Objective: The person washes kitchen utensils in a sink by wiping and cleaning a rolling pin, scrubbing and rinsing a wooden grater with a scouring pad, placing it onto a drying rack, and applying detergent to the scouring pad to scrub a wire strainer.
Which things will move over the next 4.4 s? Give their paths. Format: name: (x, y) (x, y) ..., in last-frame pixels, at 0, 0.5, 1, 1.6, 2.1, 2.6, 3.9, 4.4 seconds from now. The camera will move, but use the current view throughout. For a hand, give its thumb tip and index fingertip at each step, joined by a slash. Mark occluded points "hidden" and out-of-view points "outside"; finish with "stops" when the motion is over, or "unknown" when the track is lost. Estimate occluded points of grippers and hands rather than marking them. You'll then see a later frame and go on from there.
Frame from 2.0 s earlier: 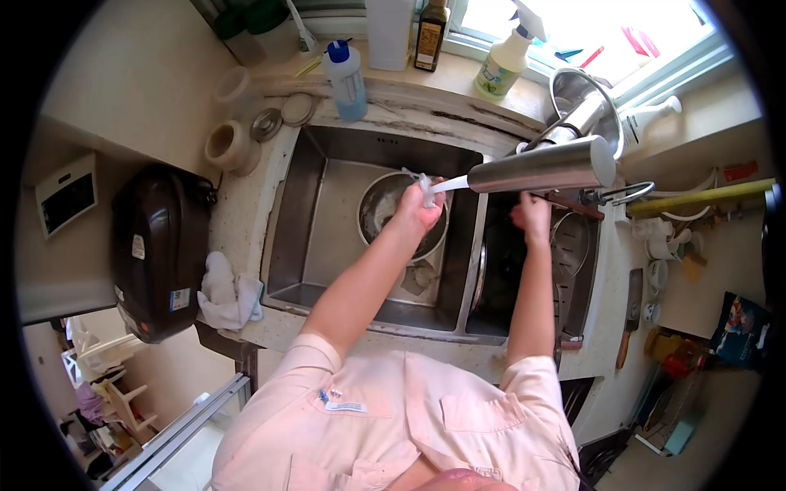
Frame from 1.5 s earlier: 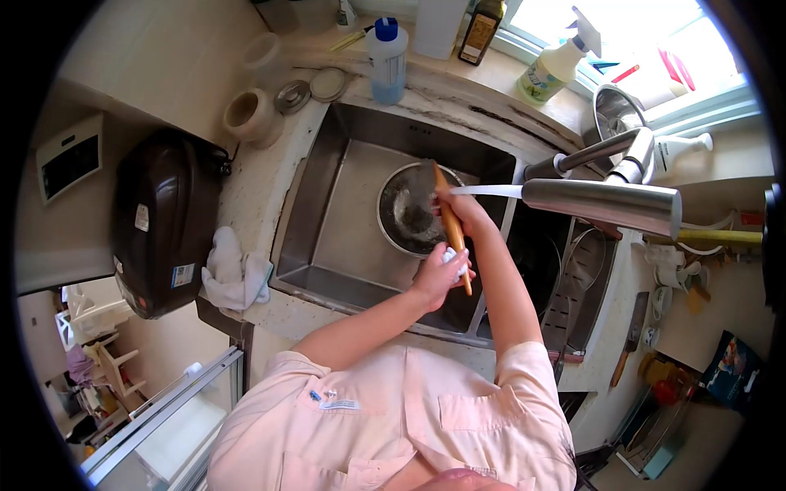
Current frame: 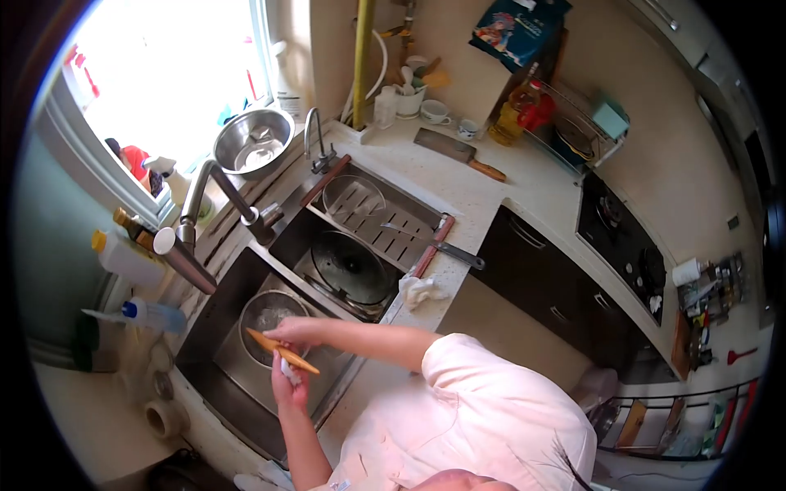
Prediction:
wooden rolling pin: (282, 351) (287, 390) (310, 366) (318, 370) (320, 362) (326, 355) (627, 116) (612, 103)
small crumpled white wipe: (291, 371) (279, 394) (293, 408) (255, 395) hidden hidden hidden hidden
left hand: (272, 351)/(285, 345) (273, 375)/(285, 375) (281, 394)/(285, 387) (236, 387)/(251, 396) (232, 387)/(247, 398) (223, 395)/(225, 400) (519, 171)/(516, 169) (535, 158)/(533, 157)
right hand: (266, 334)/(278, 348) (301, 389)/(276, 381) (316, 390)/(314, 376) (329, 393)/(327, 382) (327, 384)/(326, 371) (331, 357)/(329, 349) (626, 115)/(629, 112) (623, 133)/(627, 134)

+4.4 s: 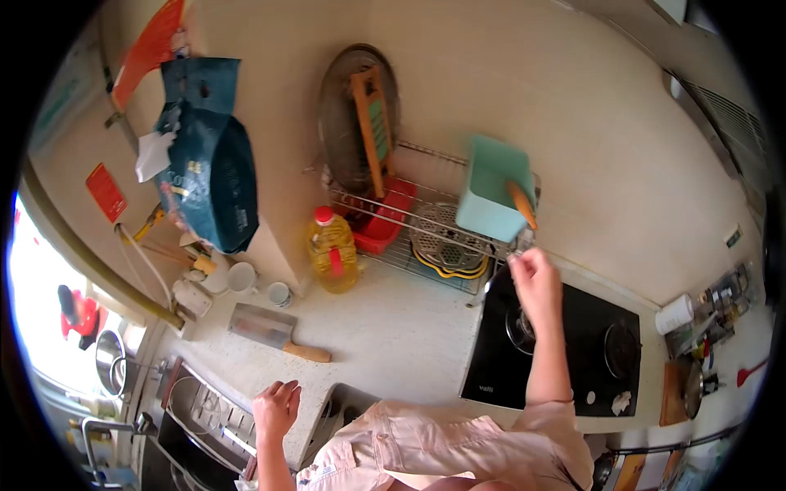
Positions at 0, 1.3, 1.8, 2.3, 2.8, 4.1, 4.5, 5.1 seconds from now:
wooden rolling pin: (521, 203) (521, 203) (521, 203) (512, 194) (501, 195) (483, 184) (484, 191) (484, 191)
wooden grater with green plate: (373, 126) (491, 123) (529, 186) (523, 188) (507, 187) (523, 172) (508, 191) (507, 191)
small crumpled white wipe: hidden hidden hidden hidden hidden hidden (465, 229) (308, 395)
left hand: (298, 391)/(296, 388) (290, 385)/(289, 382) (393, 276)/(389, 256) (524, 230)/(510, 199) (517, 225)/(516, 204) (493, 203)/(488, 194) (477, 229)/(468, 218) (318, 389)/(315, 387)
right hand: (507, 259)/(518, 255) (505, 87)/(509, 108) (522, 146)/(526, 155) (533, 152)/(527, 158) (524, 218)/(518, 182) (542, 184)/(546, 175) (524, 211)/(534, 192) (413, 358)/(410, 356)

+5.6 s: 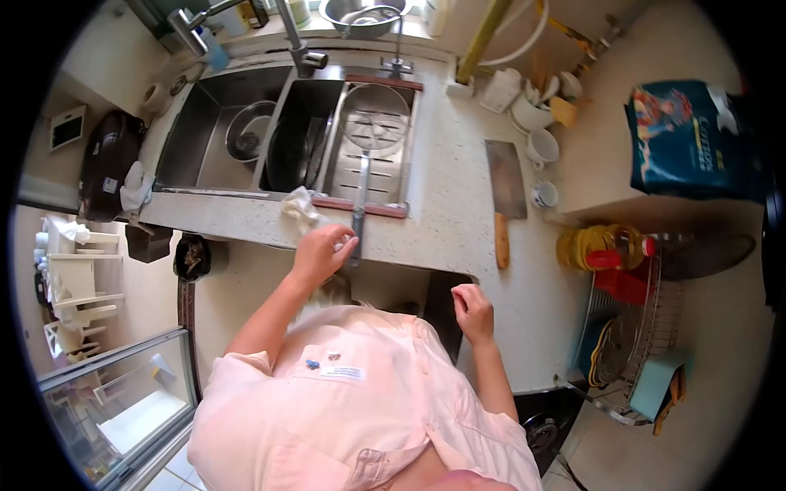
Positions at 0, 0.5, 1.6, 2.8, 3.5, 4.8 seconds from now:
wire strainer with dark handle: (373, 123) (369, 116) (214, 124) (227, 122) (225, 115) (241, 122)
steel wool scouring pad: hidden (217, 125) hidden (247, 133) (259, 131) (262, 130)
small crumpled white wipe: (341, 243) (220, 176) (227, 183) (189, 161) (183, 156) (199, 157)
left hand: (356, 240)/(352, 236) (230, 161)/(233, 175) (230, 157)/(242, 156) (193, 157)/(201, 159) (187, 153)/(194, 154) (203, 156)/(206, 161)
right hand: (457, 294)/(458, 290) (342, 226)/(364, 214) (225, 200)/(236, 181) (247, 123)/(246, 125) (250, 130)/(260, 125) (254, 135)/(255, 125)

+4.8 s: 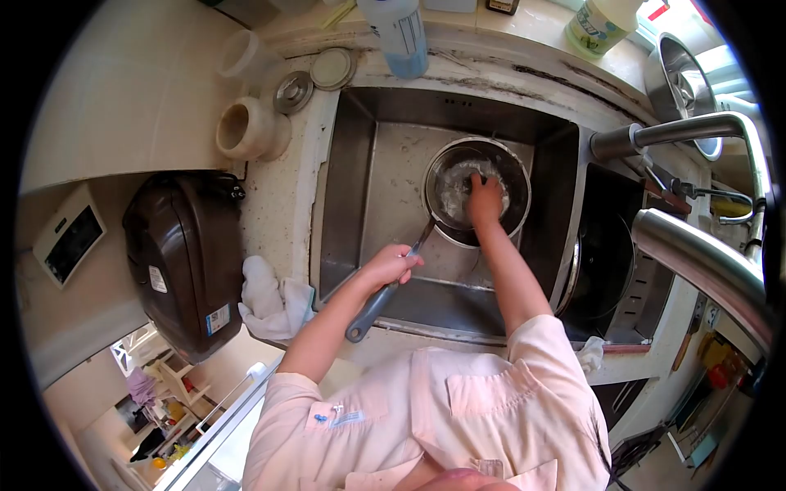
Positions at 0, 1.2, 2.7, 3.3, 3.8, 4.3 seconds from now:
steel wool scouring pad: (475, 182) (480, 184) (465, 213) (474, 197) (475, 177) (448, 200)
right hand: (469, 194)/(469, 178) (476, 199)/(474, 191) (459, 205)/(461, 197) (471, 204)/(467, 189) (477, 174)/(482, 166) (449, 204)/(449, 192)

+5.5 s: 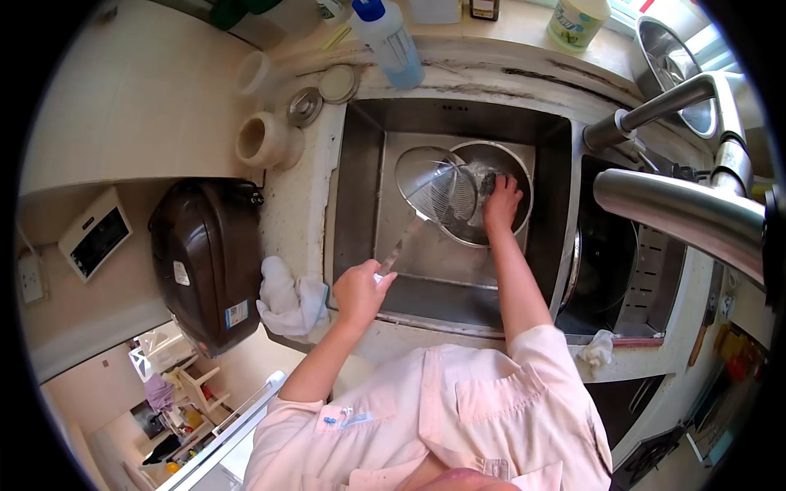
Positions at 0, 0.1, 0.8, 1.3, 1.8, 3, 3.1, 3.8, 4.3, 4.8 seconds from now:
wire strainer with dark handle: (436, 187) (439, 186) (469, 201) (472, 195) stops
steel wool scouring pad: (493, 184) (491, 196) (514, 167) (508, 178) (492, 160) (462, 224) (460, 228) (461, 225) (466, 221) (467, 213)
detergent bottle with blue cap: (389, 44) (389, 44) (389, 44) (389, 44) (389, 44) (365, 225) (368, 230) (373, 221) (373, 203) (376, 190)
small crumpled white wipe: (378, 279) (381, 277) (407, 268) (387, 206) (363, 127) hidden hidden hidden hidden hidden
left hand: (392, 277)/(377, 274) (393, 275)/(378, 273) (419, 270)/(402, 269) (414, 258)/(401, 259) (384, 126)/(352, 96) (349, 217)/(356, 194) (353, 216)/(358, 196) (361, 204)/(365, 181) (366, 189)/(367, 168) (370, 178)/(375, 161)
right hand: (488, 195)/(496, 182) (488, 201)/(493, 190) (511, 175)/(520, 163) (509, 180)/(516, 169) (496, 161)/(498, 154) (470, 222)/(464, 212) (467, 225)/(460, 215) (466, 223)/(463, 213) (472, 218)/(467, 211) (472, 211)/(466, 204)

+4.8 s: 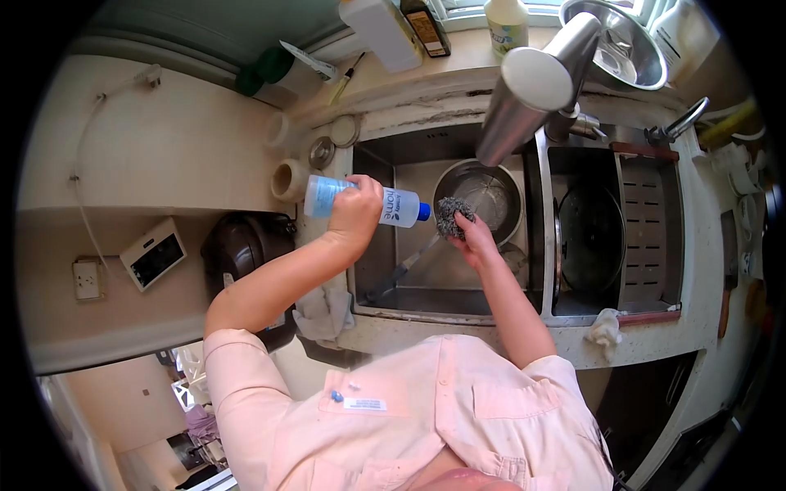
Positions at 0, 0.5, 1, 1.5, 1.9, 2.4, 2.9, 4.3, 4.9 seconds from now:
wire strainer with dark handle: (479, 206) (479, 206) (479, 206) (473, 209) (455, 212) (432, 218) (435, 215) (446, 252) (435, 242)
steel wool scouring pad: (453, 217) (469, 204) (497, 215) (490, 205) (482, 199) (438, 230) (424, 250) (467, 202) (427, 211)
detergent bottle with blue cap: (367, 203) (373, 122) (355, 102) stops
left hand: (363, 194)/(364, 182) (386, 151)/(361, 126) (391, 141)/(366, 137) (453, 234)/(450, 243) (439, 248)/(441, 266) (428, 261)/(433, 278) (427, 274)/(423, 282) (424, 303)/(414, 308) (415, 292)/(409, 294)
right hand: (456, 214)/(453, 210) (476, 200)/(474, 195) (498, 212)/(501, 205) (494, 214)/(486, 195) (486, 213)/(478, 189) (448, 241)/(439, 220) (435, 251)/(430, 235) (460, 203)/(461, 195) (427, 213)/(424, 206)

